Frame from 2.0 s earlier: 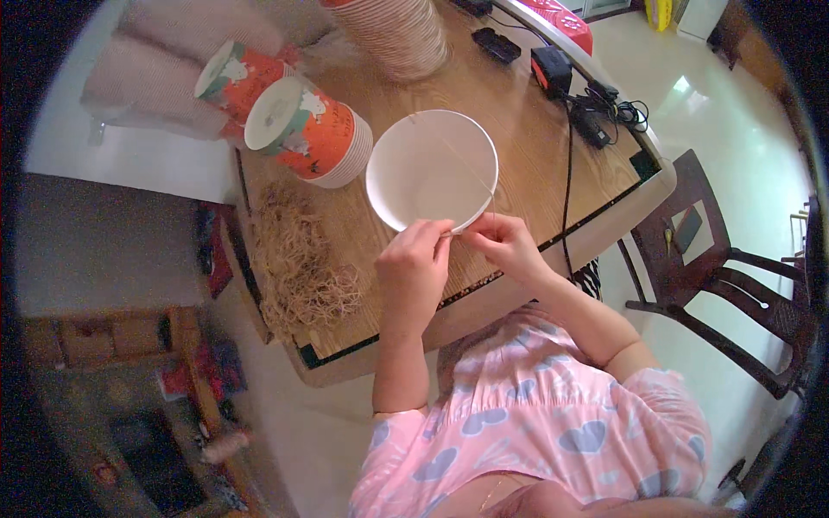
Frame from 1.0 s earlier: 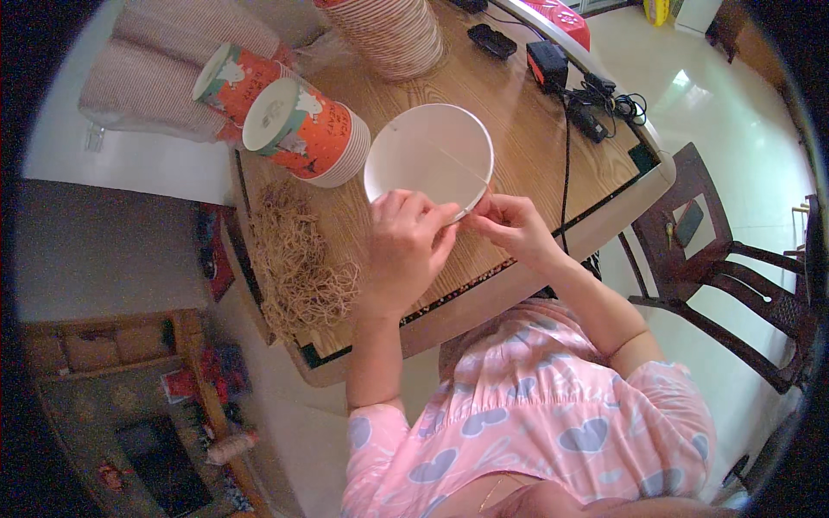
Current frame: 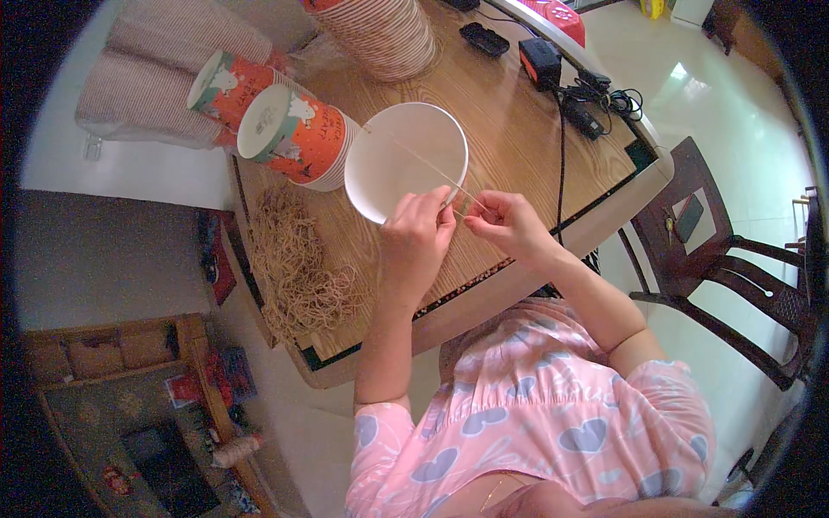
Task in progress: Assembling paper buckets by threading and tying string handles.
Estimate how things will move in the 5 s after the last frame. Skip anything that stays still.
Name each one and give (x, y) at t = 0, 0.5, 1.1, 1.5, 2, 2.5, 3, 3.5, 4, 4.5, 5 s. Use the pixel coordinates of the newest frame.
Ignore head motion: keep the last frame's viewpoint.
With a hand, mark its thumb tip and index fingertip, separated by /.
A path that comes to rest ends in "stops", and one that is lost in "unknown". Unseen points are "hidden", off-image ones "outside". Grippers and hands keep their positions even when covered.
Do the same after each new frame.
orange and green paper bucket: (405, 162) (415, 157) (419, 167) (457, 189) outside outside outside outside outside outside outside
piece of tan twine: (443, 175) (449, 167) (427, 143) hidden hidden hidden hidden hidden hidden hidden hidden
left hand: (446, 212)/(444, 194) (442, 215)/(441, 203) (444, 230)/(445, 221) (464, 274)/(470, 260) (440, 193)/(434, 181) (455, 196)/(452, 190) (460, 196)/(455, 191) (461, 195)/(457, 193) (468, 198)/(466, 193) (394, 173)/(387, 170) (310, 173)/(312, 175)
right hand: (467, 221)/(476, 226) (468, 217)/(477, 222) (504, 159)/(503, 170) (506, 147)/(500, 148) unknown

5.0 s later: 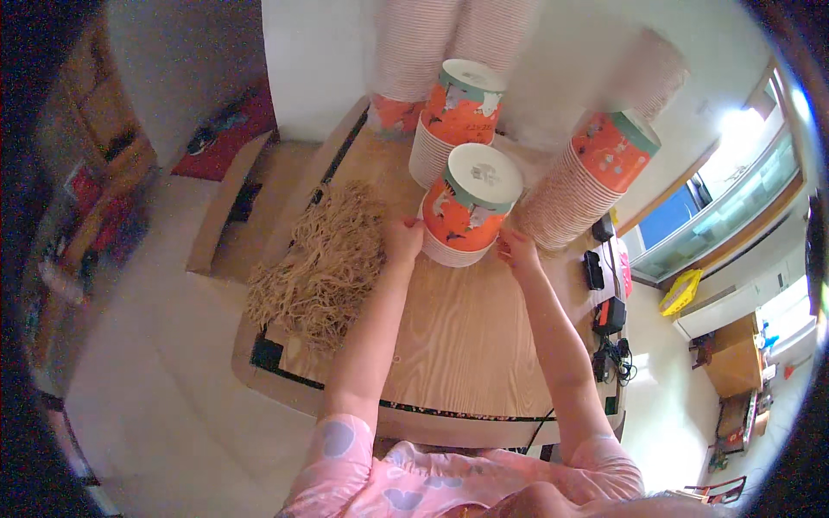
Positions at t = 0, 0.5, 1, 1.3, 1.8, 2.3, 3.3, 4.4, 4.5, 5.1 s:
orange and green paper bucket: (471, 197) (471, 194) (478, 190) (484, 174) (512, 283) (512, 398) (481, 369) (477, 365) (479, 366) (544, 384)
piece of tan twine: hidden hidden hidden hidden hidden hidden hidden (376, 302) (407, 325) (506, 411)
left hand: (421, 221)/(417, 222) (422, 220)/(417, 222) (430, 218)/(428, 220) (432, 206)/(429, 207) (451, 230)/(451, 226) (443, 349)/(451, 344) (383, 320)/(377, 320) (326, 182)/(322, 177) (392, 249)/(389, 245) (502, 430)/(500, 426)
right hand: (502, 230)/(497, 235) (501, 225)/(501, 232) (507, 226)/(507, 231) (516, 211)/(512, 216) (560, 234)/(548, 224) (548, 344)/(543, 340) (524, 353)/(526, 348) (526, 350)/(525, 346) (528, 350)/(527, 347) (522, 429)/(519, 411)

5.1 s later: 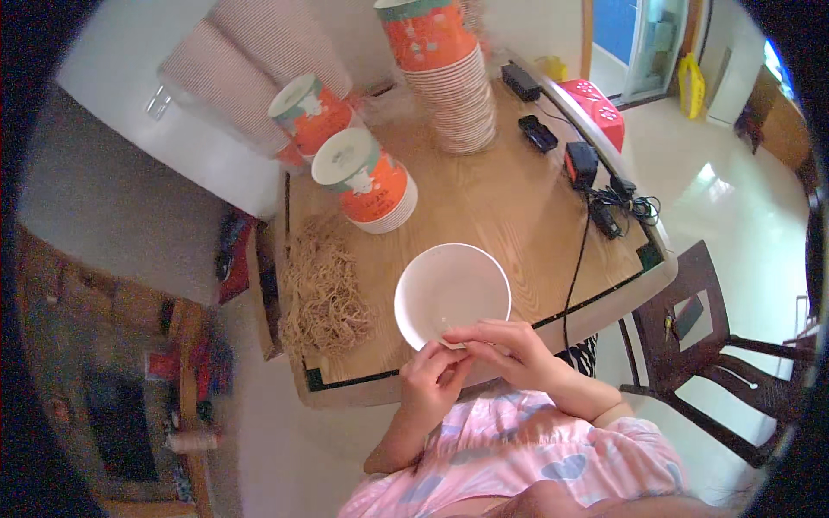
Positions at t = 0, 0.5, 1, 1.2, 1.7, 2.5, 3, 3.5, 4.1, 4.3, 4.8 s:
orange and green paper bucket: (452, 298) (452, 298) (448, 324) (443, 325) (442, 320) stops
piece of tan twine: (448, 339) (469, 313) (452, 335) (449, 330) (464, 341) (476, 330) (480, 322) (491, 323) (482, 315) (481, 315) (483, 304)
left hand: (468, 357)/(460, 354) (466, 367)/(461, 362) (389, 350)/(398, 342) (378, 351)/(390, 331) (474, 351)/(462, 328) (468, 338)/(467, 332) (477, 326)/(473, 327) (485, 325)/(484, 318) (488, 316)/(483, 313) (488, 316)/(484, 313) (480, 307)/(476, 306)
right hand: (470, 352)/(453, 335) (479, 329)/(469, 314) (509, 317)/(511, 311) (517, 320)/(520, 313) (476, 345)/(476, 335) (488, 334)/(488, 323) (490, 333)/(490, 318) (496, 322)/(503, 319) (510, 305)/(507, 298) (510, 308)/(507, 302) (505, 312)/(502, 302)

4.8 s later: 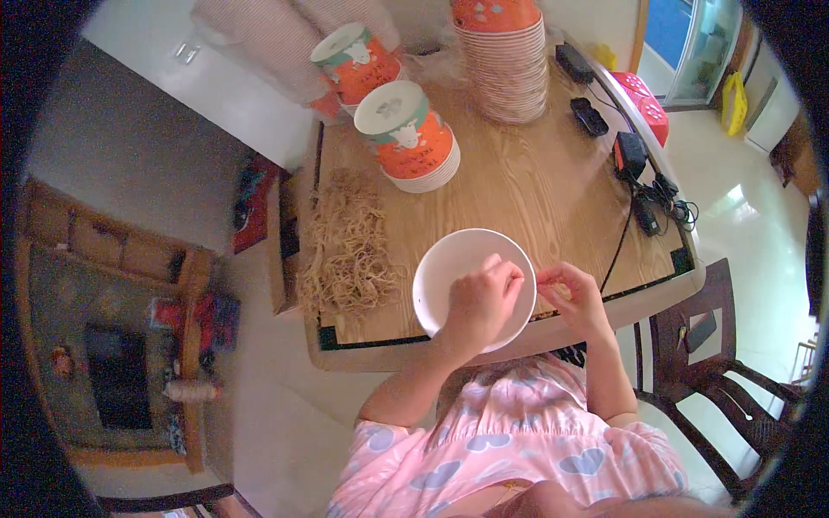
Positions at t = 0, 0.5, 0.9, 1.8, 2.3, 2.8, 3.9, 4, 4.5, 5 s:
piece of tan twine: (522, 280) (524, 280) (524, 279) (527, 280) (528, 295) (511, 284) (535, 297) (528, 293) (533, 290) (534, 288)
left hand: (519, 282)/(514, 280) (521, 282)/(517, 281) (522, 281)/(517, 280) (519, 282)/(516, 278) (519, 299)/(517, 293) (500, 293)/(497, 287) (519, 300)/(517, 299) (524, 293)/(524, 290) stops
right hand: (540, 291)/(539, 280) (540, 288)/(538, 277) (538, 288)/(537, 278) (539, 286)/(538, 274) (534, 303)/(541, 285) (554, 293)/(562, 279) (535, 301)/(542, 299) (533, 300)/(539, 298) (540, 293)/(543, 294) (541, 296)/(547, 283)

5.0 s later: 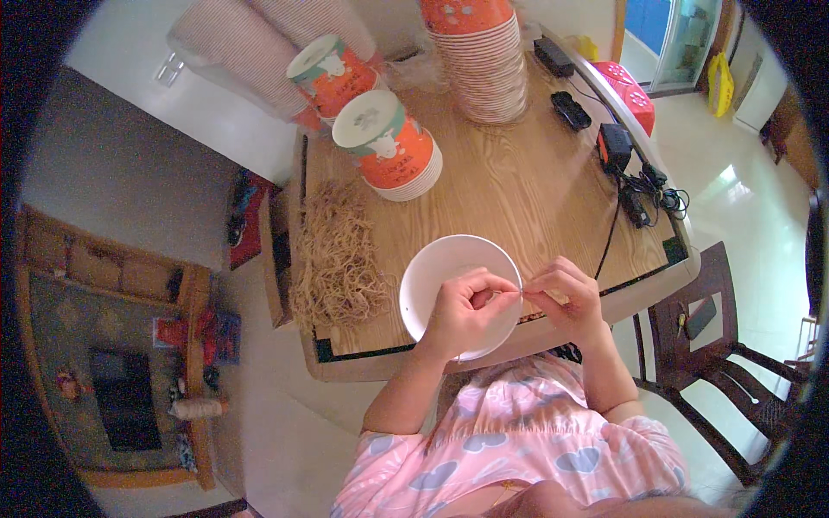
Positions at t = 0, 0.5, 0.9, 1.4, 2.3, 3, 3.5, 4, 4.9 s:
orange and green paper bucket: (460, 295) (460, 295) (460, 295) (460, 295) (459, 294) (459, 294) (459, 294) (460, 294) (443, 283)
left hand: (513, 296)/(511, 293) (512, 287)/(508, 283) (505, 286)/(502, 283) (508, 286)/(505, 283) (507, 284)/(503, 281) (506, 287)/(505, 285) (508, 284)/(505, 280) (510, 286)/(507, 282) (509, 314)/(510, 298)
right hand: (528, 299)/(534, 286) (539, 271)/(540, 279) (528, 274)/(524, 269) (527, 282)/(524, 275) (526, 285)/(524, 277) unknown

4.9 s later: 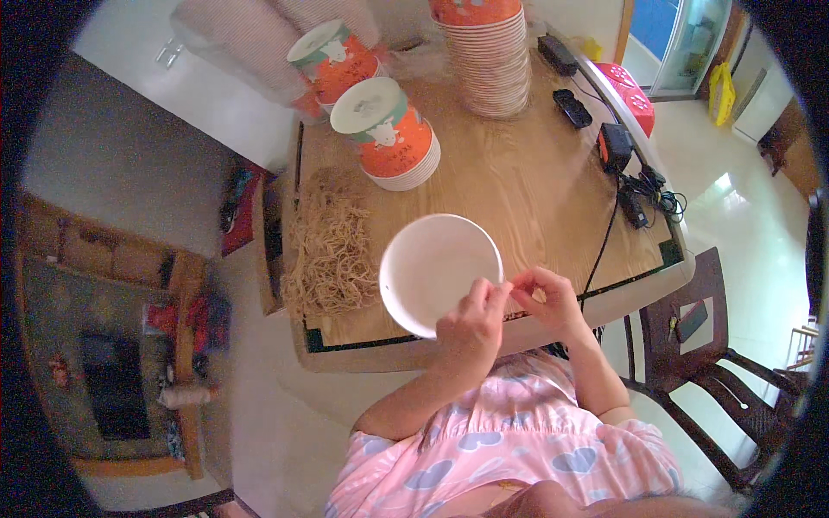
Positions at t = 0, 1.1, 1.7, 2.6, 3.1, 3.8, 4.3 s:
orange and green paper bucket: (440, 275) (435, 237) (452, 258) (465, 234) (467, 231) (485, 229) (484, 229)
piece of tan twine: (508, 289) (493, 281) (499, 303) (494, 299) (494, 298) (507, 297) (512, 296)
left hand: (506, 309)/(507, 292) (492, 271)/(477, 275) (517, 336)/(510, 335) (498, 298)/(506, 298) (493, 296)/(500, 295) (501, 298)/(507, 295) (502, 299)/(509, 301)
right hand: (518, 294)/(515, 287) (509, 308)/(508, 303) (508, 301)/(508, 298) (506, 311)/(504, 304) (515, 303)/(515, 307) (515, 306)/(517, 303) (514, 306)/(514, 296)

